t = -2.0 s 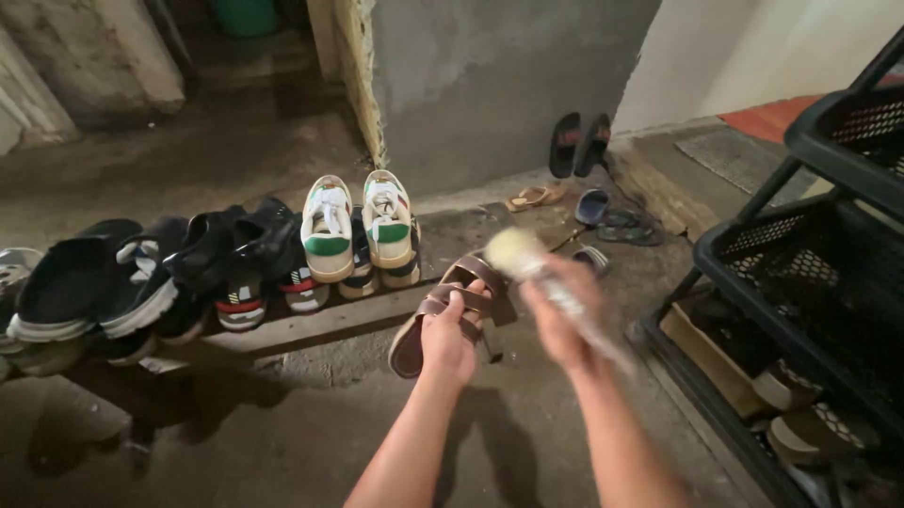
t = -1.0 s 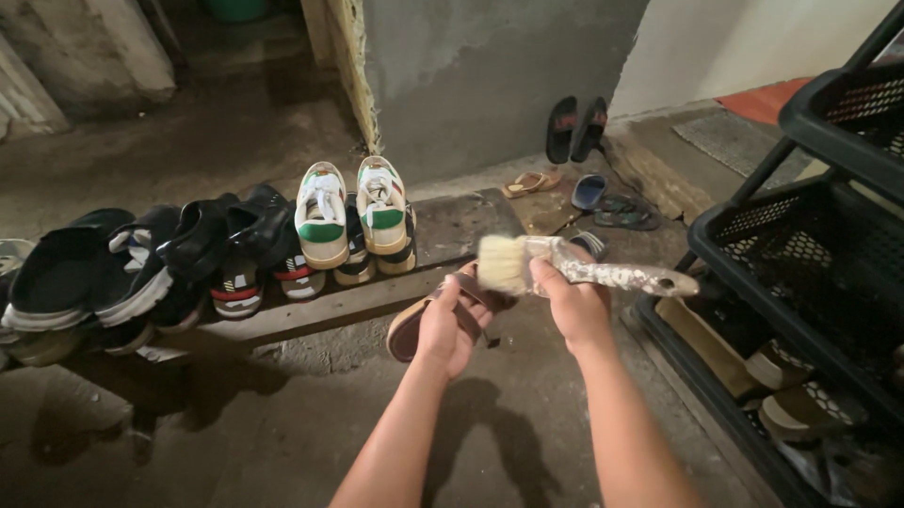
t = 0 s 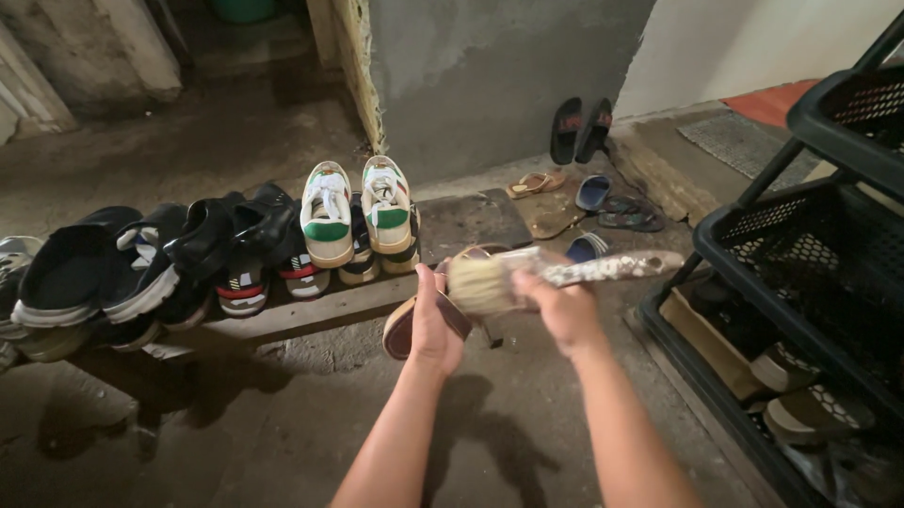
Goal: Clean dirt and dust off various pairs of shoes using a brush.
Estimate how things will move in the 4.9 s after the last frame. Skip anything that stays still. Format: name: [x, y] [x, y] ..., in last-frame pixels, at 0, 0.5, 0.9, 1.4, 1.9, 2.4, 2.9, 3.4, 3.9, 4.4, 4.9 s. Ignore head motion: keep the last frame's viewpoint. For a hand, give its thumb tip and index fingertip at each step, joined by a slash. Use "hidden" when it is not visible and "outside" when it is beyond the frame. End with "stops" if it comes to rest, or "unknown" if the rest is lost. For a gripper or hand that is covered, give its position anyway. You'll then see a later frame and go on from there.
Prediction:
brown strappy sandal: [441, 305] [434, 306] [443, 310] [443, 312] [458, 304] [438, 317] [437, 317] [451, 307] [468, 316] [470, 309] [451, 296]
paintbrush with pale bristles: [544, 274] [535, 281] [537, 278] [541, 281] [556, 273] [536, 285] [538, 276] [545, 284] [535, 283] [590, 268] [592, 265]
left hand: [415, 266]/[465, 255] [422, 268]/[449, 259] [435, 267]/[465, 262] [427, 268]/[462, 260] [447, 271]/[476, 264] [435, 272]/[462, 267] [416, 277]/[469, 261] [464, 281]/[487, 271] [541, 348]/[531, 299] [524, 353]/[520, 308] [499, 326]/[497, 304]
right hand: [520, 276]/[524, 254] [503, 286]/[497, 269] [502, 282]/[498, 258] [507, 283]/[509, 260] [532, 262]/[540, 239] [497, 288]/[492, 263] [532, 266]/[520, 259] [506, 280]/[515, 253] [509, 287]/[513, 259] [568, 262]/[578, 243] [563, 258]/[574, 236]

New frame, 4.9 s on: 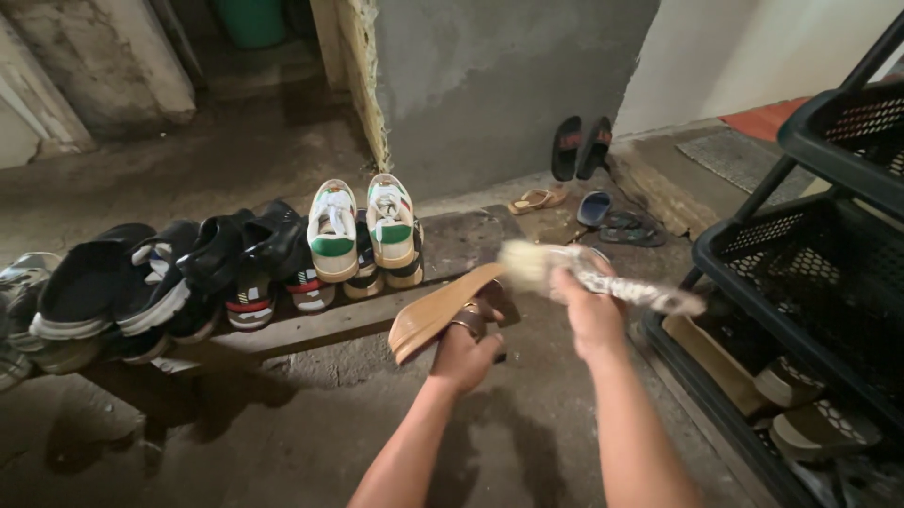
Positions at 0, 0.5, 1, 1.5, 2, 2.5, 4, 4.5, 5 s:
brown strappy sandal: [452, 310] [445, 290] [431, 281] [450, 277] [459, 259] [496, 246] outside outside outside
paintbrush with pale bristles: [588, 278] [536, 303] [516, 317] [511, 261] [488, 233] stops
left hand: [499, 339]/[497, 318] [424, 291]/[447, 276] [403, 286]/[419, 271] [422, 279]/[439, 265] [433, 261]/[451, 249] [471, 249]/[492, 239] [867, 409]/[855, 392] [898, 397]/[892, 361] outside/[883, 369]
right hand: [560, 271]/[571, 249] [502, 325]/[489, 300] [489, 341]/[487, 329] [503, 258]/[518, 242] [486, 242]/[495, 229] [525, 280]/[517, 265] outside outside outside

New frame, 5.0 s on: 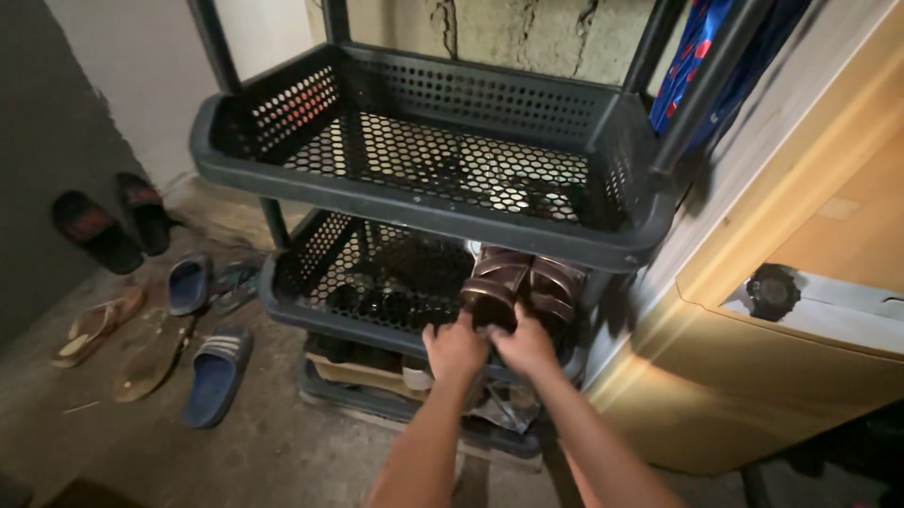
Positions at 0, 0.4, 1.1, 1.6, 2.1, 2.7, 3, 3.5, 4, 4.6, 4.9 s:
left hand: [489, 331]/[466, 314] [482, 334]/[469, 324] [330, 430]/[281, 377] outside outside outside outside outside outside outside outside
right hand: [494, 325]/[518, 297] [497, 346]/[516, 321] [331, 397]/[341, 357] outside outside outside outside outside outside outside outside

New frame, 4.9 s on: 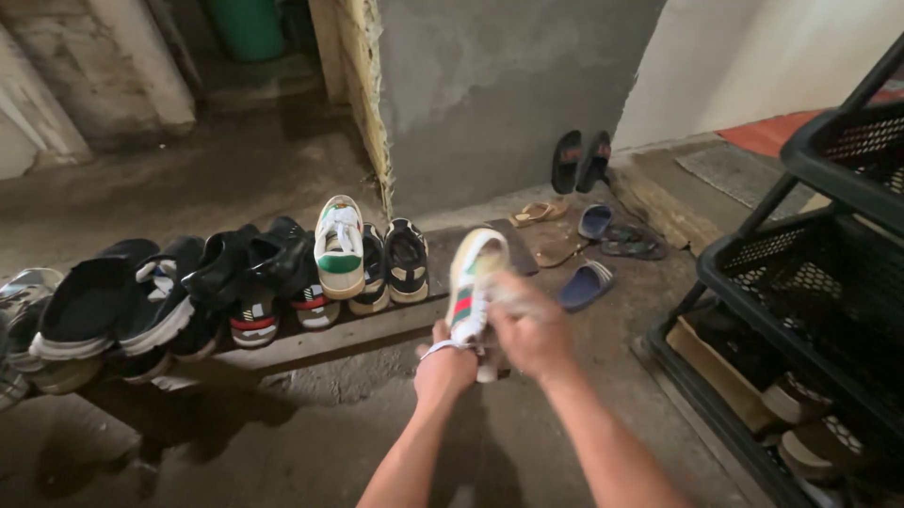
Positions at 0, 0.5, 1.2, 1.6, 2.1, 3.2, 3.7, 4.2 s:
paintbrush with pale bristles: [511, 289] [550, 274] [571, 295] [530, 304] [548, 291] [574, 296] [557, 298] [551, 281]
white sneaker with green heel: [475, 294] [479, 317] [482, 304] [485, 304] [504, 293] [524, 275] [500, 277] [453, 309]
left hand: [469, 347]/[437, 318] [452, 362]/[427, 324] [468, 356]/[471, 339] [469, 336]/[446, 309] [464, 305]/[473, 288] [500, 304]/[482, 321] [460, 292]/[490, 284] [467, 321]/[425, 284]
right hand: [498, 296]/[509, 269] [542, 273]/[554, 254] [583, 281]/[571, 273] [544, 300]/[516, 288] [564, 300]/[539, 281] [594, 295]/[566, 276] [575, 298]/[567, 282] [523, 281]/[533, 273]

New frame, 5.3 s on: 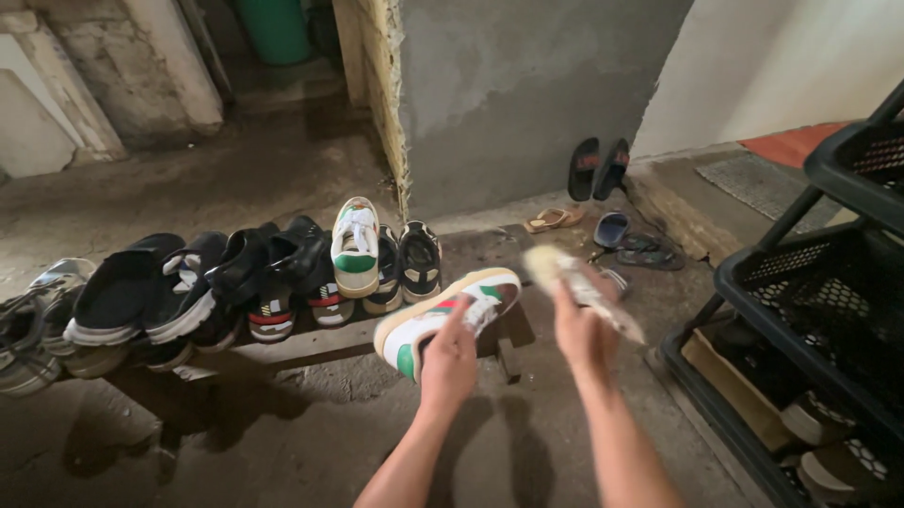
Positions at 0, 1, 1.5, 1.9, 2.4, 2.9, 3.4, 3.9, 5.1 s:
paintbrush with pale bristles: [579, 288] [568, 290] [580, 291] [533, 294] [502, 310] [522, 301] [510, 333] [509, 326] [515, 308]
white sneaker with green heel: [448, 319] [436, 326] [442, 324] [429, 331] [457, 307] [440, 283] [443, 277] [444, 295] [451, 308]
left hand: [468, 331]/[465, 301] [469, 353]/[485, 334] [476, 341]/[485, 326] [462, 329]/[456, 304] [428, 298]/[444, 293] [382, 298]/[415, 283] [364, 304]/[411, 283] [374, 311]/[415, 298] [419, 307]/[446, 298]
right hand: [561, 283]/[572, 272] [544, 291]/[546, 295] [544, 290]/[546, 296] [533, 287]/[521, 287] [471, 318]/[475, 297] [508, 307]/[502, 305] [484, 357]/[473, 334] [487, 343]/[477, 319] [484, 319]/[473, 304]

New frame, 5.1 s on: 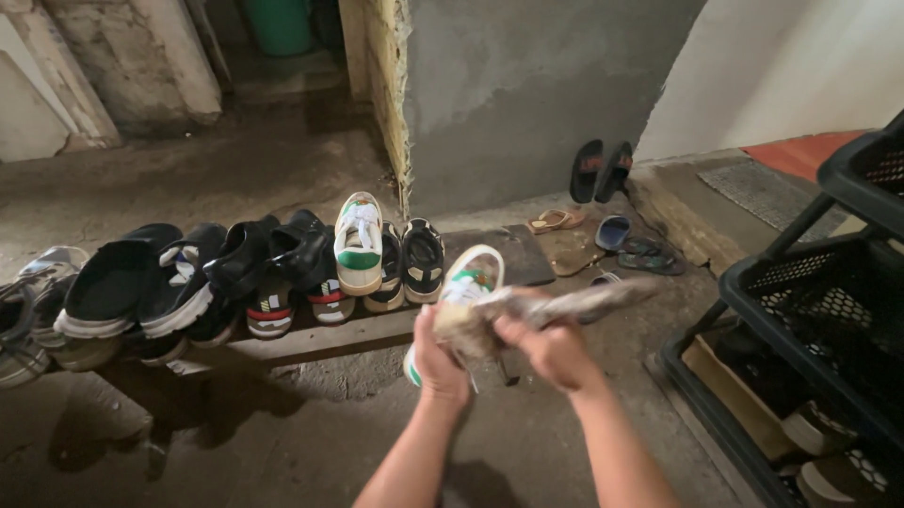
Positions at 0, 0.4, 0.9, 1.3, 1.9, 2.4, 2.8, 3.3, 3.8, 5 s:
paintbrush with pale bristles: [525, 310] [553, 312] [523, 335] [534, 326] [538, 311] [569, 291] [559, 296] [520, 319] [569, 283] [543, 302]
white sneaker with green heel: [458, 308] [487, 299] [445, 287] [422, 280] [423, 280] [444, 296] [456, 302] [440, 304] [448, 308] [449, 325]
left hand: [425, 306]/[452, 298] [436, 310]/[462, 296] [370, 307]/[410, 293] [344, 306]/[389, 285] [347, 308]/[392, 286] [374, 305]/[410, 298] [403, 302]/[433, 298] [418, 303]/[432, 298] [479, 330]/[481, 319] [481, 369]/[499, 351]
right hand: [494, 320]/[482, 304] [524, 310]/[530, 286] [496, 360]/[483, 335] [501, 341]/[493, 316] [500, 310]/[492, 303] [539, 282]/[537, 262] [537, 289]/[548, 265] [497, 331]/[491, 303] [555, 274]/[563, 255] [526, 300]/[539, 282]

